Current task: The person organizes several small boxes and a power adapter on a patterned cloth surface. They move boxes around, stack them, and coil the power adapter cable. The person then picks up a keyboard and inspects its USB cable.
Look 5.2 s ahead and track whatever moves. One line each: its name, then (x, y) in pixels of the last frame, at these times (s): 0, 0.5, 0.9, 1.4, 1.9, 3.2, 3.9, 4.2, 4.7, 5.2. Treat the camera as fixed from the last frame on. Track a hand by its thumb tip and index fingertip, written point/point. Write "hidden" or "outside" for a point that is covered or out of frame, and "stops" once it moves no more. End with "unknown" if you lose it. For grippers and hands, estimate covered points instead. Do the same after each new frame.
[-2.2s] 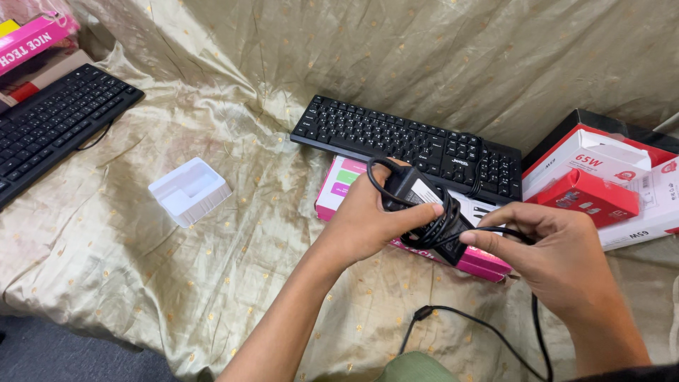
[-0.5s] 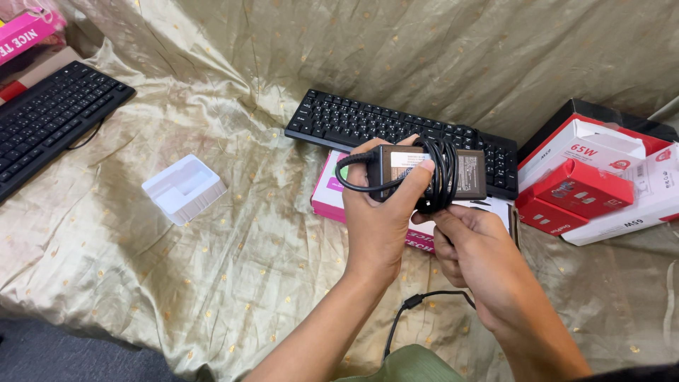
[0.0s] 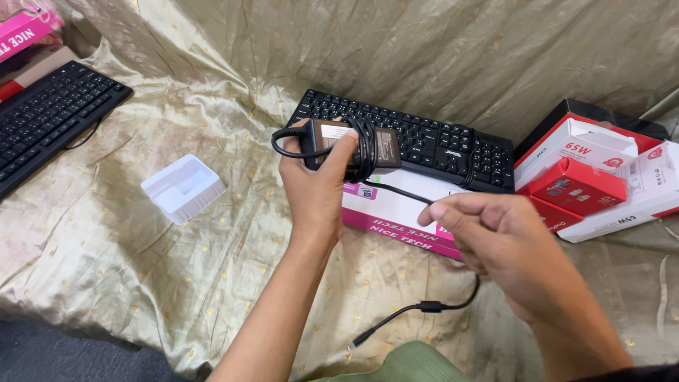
black power adapter with cable: (352, 147) (413, 175) (439, 169) (397, 150) (378, 148) (379, 179) (397, 157) (378, 144) (360, 153) (364, 142)
left hand: (351, 135)/(330, 123) (405, 160)/(395, 151) (409, 146)/(410, 131) (367, 133)/(370, 131) (357, 135)/(350, 135) (387, 171)/(378, 134) (365, 133)/(375, 121) (342, 138)/(355, 136) (324, 144)/(339, 143) (326, 129)/(337, 126)
right hand: (438, 211)/(422, 221) (478, 128)/(472, 129) (468, 112)/(458, 125) (421, 164)/(420, 170) (391, 195)/(378, 206) (414, 189)/(430, 177) (424, 118)/(422, 125) (402, 155)/(394, 152) (402, 183)/(389, 166) (408, 176)/(395, 162)

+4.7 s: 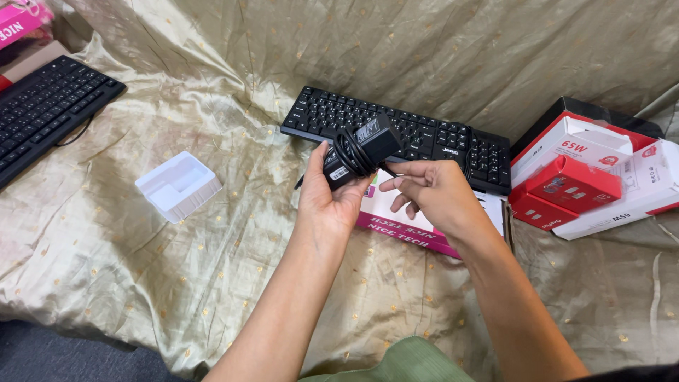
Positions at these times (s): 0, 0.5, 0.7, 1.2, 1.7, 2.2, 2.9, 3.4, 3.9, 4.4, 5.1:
black power adapter with cable: (359, 152) (363, 142) (354, 143) (327, 143) (333, 146) (333, 135) (337, 148) (341, 153) (341, 156) (337, 153) (374, 161)
left hand: (323, 143)/(337, 142) (325, 127)/(336, 125) (316, 132)/(332, 132) (275, 128)/(326, 130) (288, 123)/(340, 131) (277, 115)/(335, 119) (274, 133)/(345, 129) (283, 129)/(356, 133) (282, 147)/(348, 136) (279, 148)/(339, 136) (331, 108)/(374, 132)
right hand: (400, 182)/(387, 165) (406, 176)/(393, 162) (396, 187)/(387, 159) (381, 214)/(356, 195) (369, 177)/(377, 154) (360, 175)/(369, 164) (378, 175)/(383, 162) (376, 179)/(381, 169) (367, 189)/(370, 175) (402, 168)/(389, 169) (430, 139)/(397, 197)

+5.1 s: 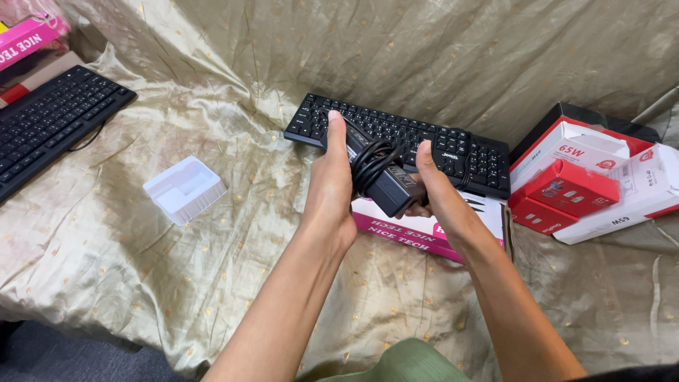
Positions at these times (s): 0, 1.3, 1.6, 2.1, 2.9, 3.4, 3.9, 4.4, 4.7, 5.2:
black power adapter with cable: (373, 167) (415, 169) (415, 171) (380, 183) (321, 150) (334, 145) (348, 146) (359, 148) (354, 164) (374, 178)
left hand: (331, 116)/(373, 138) (424, 168)/(400, 155) (407, 162)/(401, 159) (364, 164)/(394, 165) (297, 139)/(318, 138) (316, 130)/(325, 130) (362, 136)/(364, 143) (382, 144)/(370, 145) (375, 160)/(348, 142) (388, 175)/(373, 168)
right hand: (428, 145)/(398, 202) (440, 155)/(402, 173) (439, 167)/(403, 179) (408, 173)/(362, 201) (443, 203)/(402, 165) (403, 155)/(405, 142) (402, 157)/(397, 147) (400, 155)/(398, 161) (386, 172)/(381, 170) (406, 193)/(399, 194)

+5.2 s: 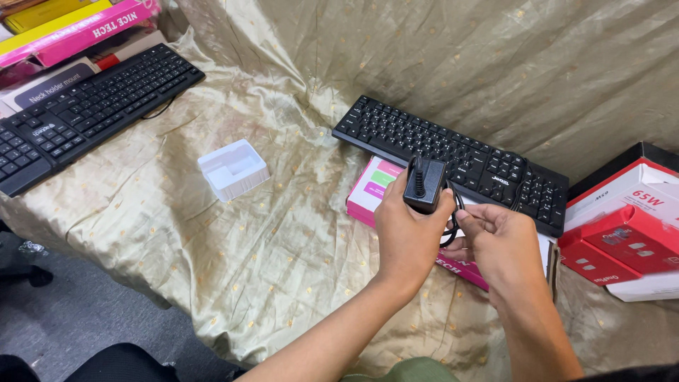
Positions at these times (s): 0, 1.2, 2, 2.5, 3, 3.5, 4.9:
black power adapter with cable: (430, 191) (436, 209) (446, 232) (465, 243) (460, 240) stops
left hand: (449, 190)/(433, 181) (453, 218)/(438, 207) (462, 229)/(449, 225) (476, 241)/(469, 233) (471, 245)/(467, 231) (465, 225)/(457, 224) (468, 230)/(468, 226)
right hand: (459, 213)/(451, 212) (458, 227)/(459, 215) (494, 212)/(502, 207) (521, 213)/(529, 211) (507, 214)/(501, 212) (500, 218)/(482, 224) (496, 218)/(486, 223)

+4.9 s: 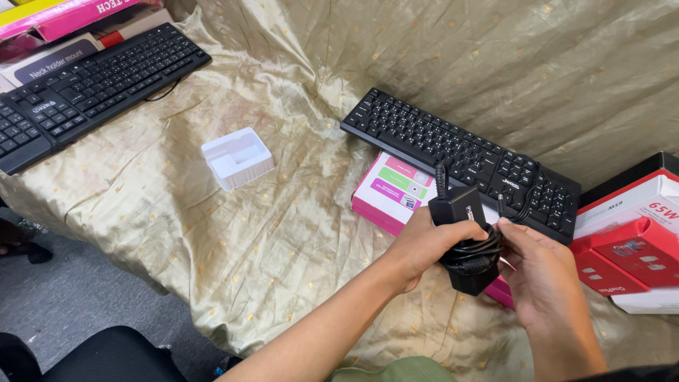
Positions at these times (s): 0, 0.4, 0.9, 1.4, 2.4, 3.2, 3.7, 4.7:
black power adapter with cable: (465, 240) (461, 236) (456, 224) (458, 230) (464, 229) (622, 317) (600, 314) (571, 284)
left hand: (480, 233)/(480, 228) (471, 215)/(474, 222) (446, 189)/(461, 206) (440, 191)/(468, 211) (438, 193)/(452, 207) (450, 225)/(443, 228) (346, 183)/(335, 177) (253, 179)/(239, 157)
right hand: (507, 222)/(496, 226) (500, 218)/(495, 207) (499, 218)/(478, 217) (494, 229)/(483, 214) (488, 258)/(467, 251) (598, 334)/(616, 335) (574, 334)/(606, 352) (565, 307)/(592, 307)

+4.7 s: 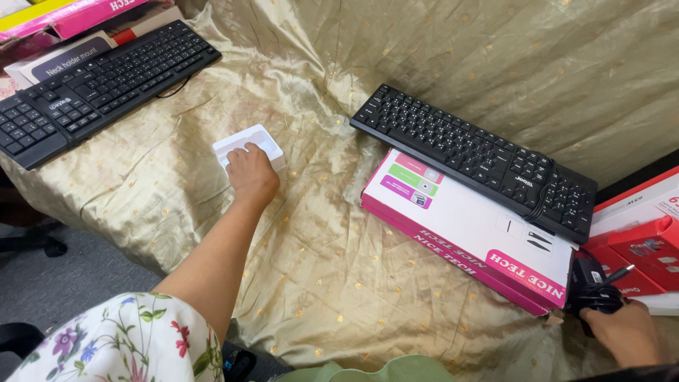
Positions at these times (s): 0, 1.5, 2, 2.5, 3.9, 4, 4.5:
black power adapter with cable: (592, 289) (664, 342) (633, 303) (630, 293) (647, 290) stops
white plastic packaging tray: (249, 152) (327, 160) (332, 164) (332, 167) (493, 183) (503, 210) (545, 278)
left hand: (263, 176)/(249, 154) (338, 189)/(327, 173) (338, 195)/(330, 176) (334, 198)/(330, 178) (468, 220)/(481, 168) (468, 235)/(497, 192) (474, 279)/(498, 230)
right hand: (585, 312)/(616, 313) outside/(667, 335) (621, 313)/(645, 299) (628, 305)/(650, 300) (537, 219)/(546, 212) (530, 229)/(537, 221) (564, 314)/(559, 305)

